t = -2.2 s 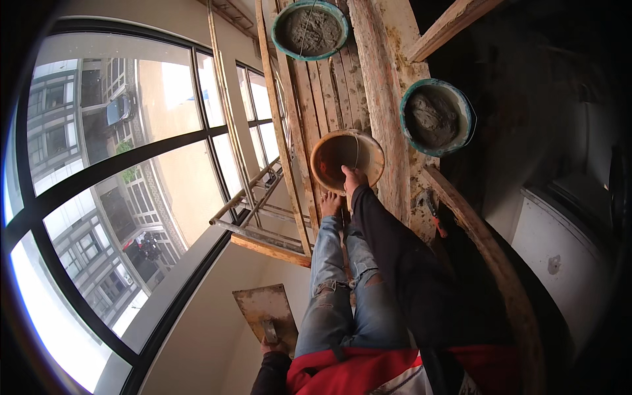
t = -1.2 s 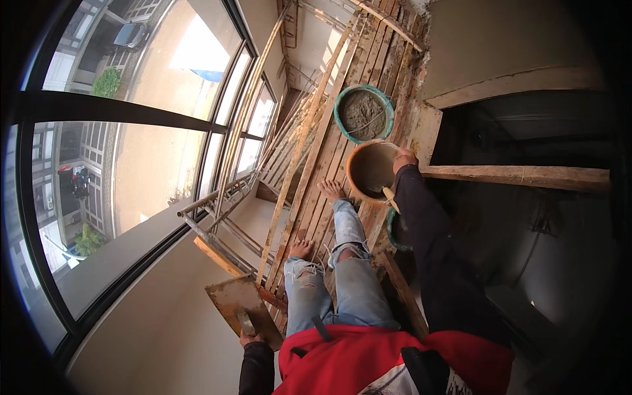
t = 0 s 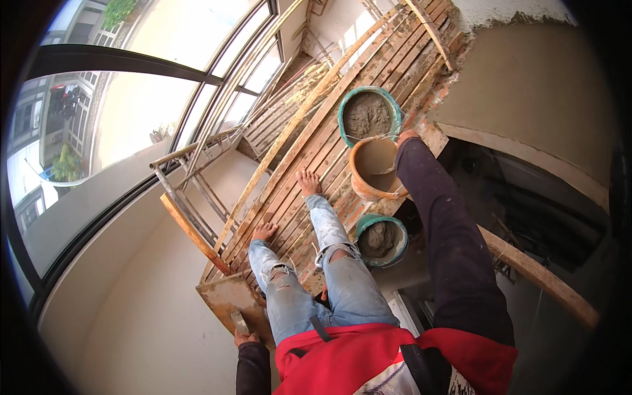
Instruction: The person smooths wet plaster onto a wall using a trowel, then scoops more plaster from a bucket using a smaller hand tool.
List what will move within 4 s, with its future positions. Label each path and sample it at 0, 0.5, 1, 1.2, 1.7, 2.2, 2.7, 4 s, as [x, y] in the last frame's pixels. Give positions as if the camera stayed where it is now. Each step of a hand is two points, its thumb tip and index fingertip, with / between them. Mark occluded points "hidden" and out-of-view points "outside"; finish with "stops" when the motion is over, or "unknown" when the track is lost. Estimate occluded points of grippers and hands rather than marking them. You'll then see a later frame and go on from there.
orange plastic bucket: [378, 169] [371, 172] [376, 171] [380, 168] [376, 169] [377, 171] [365, 189] [245, 279]
rectangular wooden plastering float: [235, 309] [238, 315] [242, 311] [243, 307] [243, 311] [243, 314] [230, 328] [243, 350]
pointed trowel with pale wooden handle: hidden hidden hidden hidden hidden hidden [360, 202] [222, 286]
left hand: [255, 333]/[244, 322] [256, 339]/[246, 329] [262, 335]/[251, 325] [263, 332]/[252, 322] [263, 335]/[252, 325] [262, 336]/[253, 328] [251, 340]/[243, 336] [253, 347]/[250, 348]
right hand: [403, 148]/[403, 146] [395, 153]/[397, 150] [398, 149]/[399, 146] [402, 145]/[405, 142] [400, 142]/[399, 141] [398, 139]/[397, 137] [378, 203]/[382, 190] [228, 309]/[229, 306]

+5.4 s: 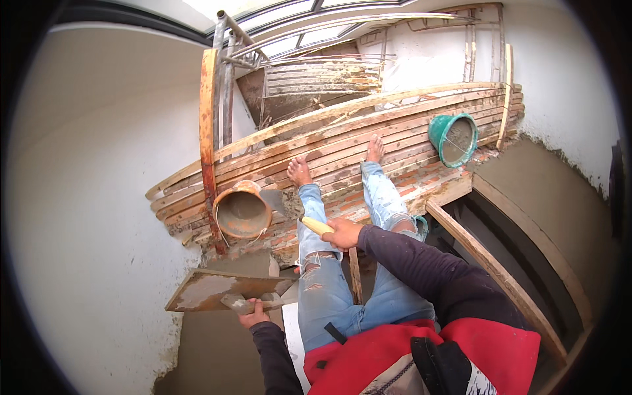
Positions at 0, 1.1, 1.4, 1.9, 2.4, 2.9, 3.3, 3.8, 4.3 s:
rectangular wooden plastering float: [229, 292] [419, 108] [401, 115] [366, 127] [330, 130] [323, 130] [336, 148] stops
pointed trowel with pale wooden handle: [299, 215] [507, 159] [493, 146] [492, 147] [483, 137] [488, 132] [491, 137] [490, 131] [493, 145]
left hand: [258, 301]/[248, 300] [481, 146]/[477, 132] [456, 146]/[454, 134] [419, 146]/[410, 138] [372, 138]/[360, 136] [363, 135]/[349, 132] [479, 155]/[471, 148] [513, 193]/[503, 173] unknown
right hand: [322, 238]/[327, 237] [508, 172]/[507, 171] [493, 147]/[489, 150] [495, 158]/[494, 156] [489, 142]/[483, 142] [495, 144]/[492, 139] [493, 139]/[488, 142] [491, 137]/[488, 137] [494, 149]/[492, 149]

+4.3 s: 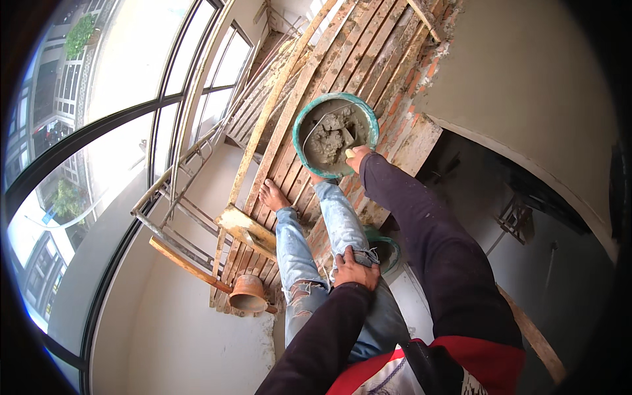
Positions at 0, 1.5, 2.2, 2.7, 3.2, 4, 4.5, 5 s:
pointed trowel with pale wooden handle: [349, 146] [319, 182] [333, 180] [292, 205] [298, 179] [333, 174] [317, 161] [330, 170]
right hand: [348, 159]/[353, 151] [329, 194]/[330, 181] [340, 196]/[347, 183] [302, 203]/[296, 213] [304, 189]/[307, 175] [341, 196]/[344, 187] [320, 174]/[325, 170] [336, 190]/[337, 172]

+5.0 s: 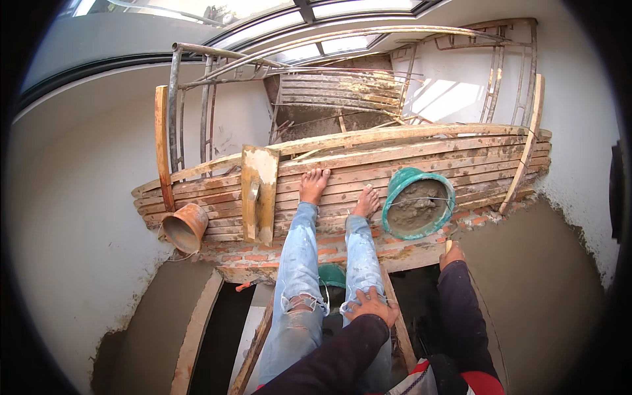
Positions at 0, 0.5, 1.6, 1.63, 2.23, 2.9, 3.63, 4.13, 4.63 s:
pointed trowel with pale wooden handle: [448, 238] [427, 228] [432, 230] [432, 232] [432, 225] [444, 239] [429, 229] [426, 248] [433, 229]
left hand: [390, 307]/[368, 291] [390, 305]/[368, 290] [415, 309]/[398, 293] [416, 309]/[398, 293] [423, 309]/[408, 292] [426, 308]/[408, 293] [416, 305]/[396, 289] [412, 305]/[391, 291] [412, 307]/[391, 294]
right hand: [440, 253]/[449, 243] [415, 246]/[424, 237] [422, 240]/[422, 241] [419, 244]/[419, 243] [420, 227]/[417, 228] [440, 233]/[441, 238] [419, 248]/[425, 245] [421, 261]/[420, 262] [442, 232]/[433, 233]

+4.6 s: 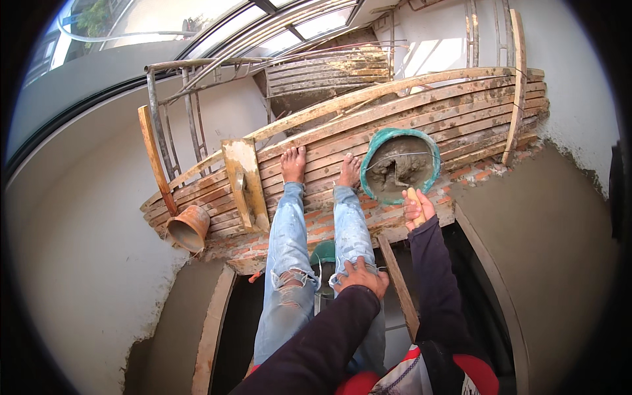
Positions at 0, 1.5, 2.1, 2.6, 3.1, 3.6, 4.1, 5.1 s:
pointed trowel with pale wooden handle: [406, 187] [411, 185] [404, 184] [427, 210] [417, 187] [412, 169] [418, 183] [425, 186]
left hand: [380, 275]/[359, 261] [391, 273]/[369, 257] [399, 274]/[378, 257] [397, 277]/[376, 259] [394, 278]/[374, 260] [389, 276]/[368, 258] [392, 273]/[371, 256] [384, 268]/[360, 251]
right hand: [418, 190]/[406, 191] [414, 184]/[407, 191] [412, 185]/[402, 191] [439, 222]/[428, 218] [415, 193]/[414, 193] [410, 190]/[415, 185] [406, 199]/[407, 197] [426, 220]/[432, 204]

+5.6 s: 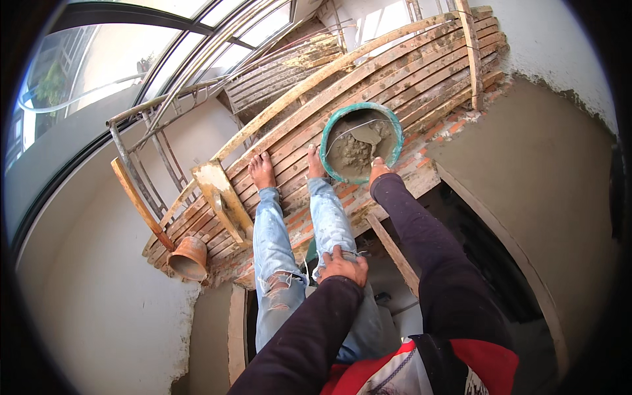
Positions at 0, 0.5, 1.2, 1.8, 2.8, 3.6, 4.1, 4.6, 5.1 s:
pointed trowel with pale wooden handle: [373, 148] [383, 146] [356, 130] [386, 151] [399, 154] [392, 159] [377, 172] [410, 164] [381, 161]
left hand: [360, 260]/[336, 248] [367, 262]/[341, 250] [374, 258]/[347, 246] [383, 258]/[356, 245] [385, 261]/[360, 247] [381, 258]/[354, 245] [386, 259]/[360, 246] [382, 258]/[357, 244] [375, 258]/[350, 245]
right hand: [374, 173]/[379, 164] [383, 173]/[383, 164] [382, 158]/[383, 154] [380, 173]/[386, 163] [395, 178]/[398, 170] [389, 181]/[392, 167] [373, 173]/[370, 181] [425, 170]/[415, 173] [378, 166]/[376, 172]

